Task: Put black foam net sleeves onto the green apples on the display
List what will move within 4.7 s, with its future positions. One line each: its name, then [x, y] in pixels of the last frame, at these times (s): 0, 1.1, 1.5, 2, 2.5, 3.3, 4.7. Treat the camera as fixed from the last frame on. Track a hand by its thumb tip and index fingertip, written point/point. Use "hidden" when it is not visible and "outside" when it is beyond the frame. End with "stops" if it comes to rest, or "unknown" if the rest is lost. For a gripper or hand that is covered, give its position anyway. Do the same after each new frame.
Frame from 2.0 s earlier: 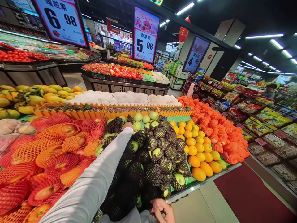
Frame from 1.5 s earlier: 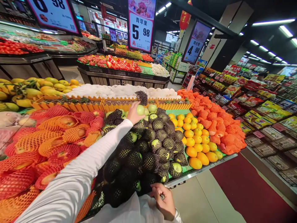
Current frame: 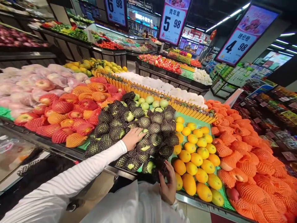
green apple: [144, 132] [135, 134] [135, 134] [135, 134] [135, 134] [138, 132] [141, 130]
black foam net sleeve: [161, 167] [113, 155] [98, 154] [89, 156] [98, 152] [138, 132] [138, 134]
left hand: [134, 142]/[145, 133] [106, 132]/[105, 140] [90, 151]/[94, 145] [86, 150]/[104, 150] [100, 133]/[101, 144] [133, 127]/[136, 126] [138, 141]/[139, 133]
right hand: [161, 173]/[164, 165] [123, 157]/[125, 158] [93, 158]/[103, 153] [90, 162]/[107, 149] [107, 154]/[108, 153] [133, 134]/[142, 127] unknown

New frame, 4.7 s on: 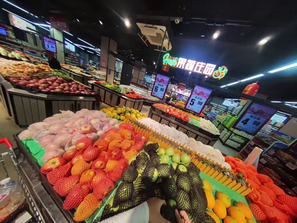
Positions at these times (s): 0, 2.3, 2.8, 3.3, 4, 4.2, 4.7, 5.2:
green apple: [171, 205] outside outside outside [142, 179] [149, 160] [152, 161] [154, 162]
black foam net sleeve: [168, 212] outside outside outside [142, 179] [149, 160] [152, 161] [154, 162]
green apple: [161, 152] [161, 152] [161, 152] [161, 152] [161, 152] [161, 152] [161, 152] [155, 148]
left hand: outside/[167, 209] outside outside outside [149, 187]/[142, 168] [156, 167]/[148, 153] [178, 168]/[172, 163] [157, 152]/[153, 143]

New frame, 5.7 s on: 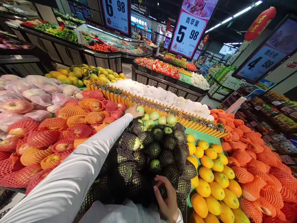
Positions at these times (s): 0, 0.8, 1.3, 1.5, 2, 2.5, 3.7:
green apple: [140, 110] [150, 173] [145, 176] [145, 176] [145, 176] [145, 176] [144, 168]
black foam net sleeve: hidden outside outside outside outside outside [144, 169]
left hand: [144, 115]/[139, 106] [147, 186]/[156, 165] outside outside outside outside [140, 160]/[141, 160]
right hand: [157, 187]/[157, 178] outside unknown

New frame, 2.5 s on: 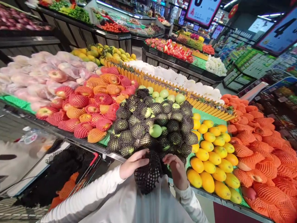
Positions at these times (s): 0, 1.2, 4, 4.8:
green apple: [155, 131] [154, 131] [128, 80] [151, 95]
black foam net sleeve: [148, 172] [155, 132] [127, 80] [151, 95]
left hand: [149, 161]/[151, 159] [151, 124]/[151, 125] [135, 80]/[131, 77] [151, 96]/[148, 90]
right hand: [173, 162]/[166, 162] [157, 129]/[161, 128] [144, 141]/[149, 132] [142, 146]/[148, 135]

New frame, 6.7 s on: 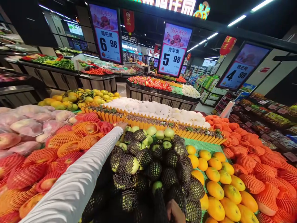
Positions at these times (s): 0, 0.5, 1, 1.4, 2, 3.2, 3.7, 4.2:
green apple: hidden hidden hidden [126, 121] [148, 190] [146, 202] stops
black foam net sleeve: [161, 208] [157, 203] [159, 203] [170, 204] outside outside outside outside
left hand: [126, 130]/[128, 125] [125, 130]/[130, 127] [125, 129]/[131, 127] [124, 126]/[125, 116] [149, 205]/[149, 176] unknown

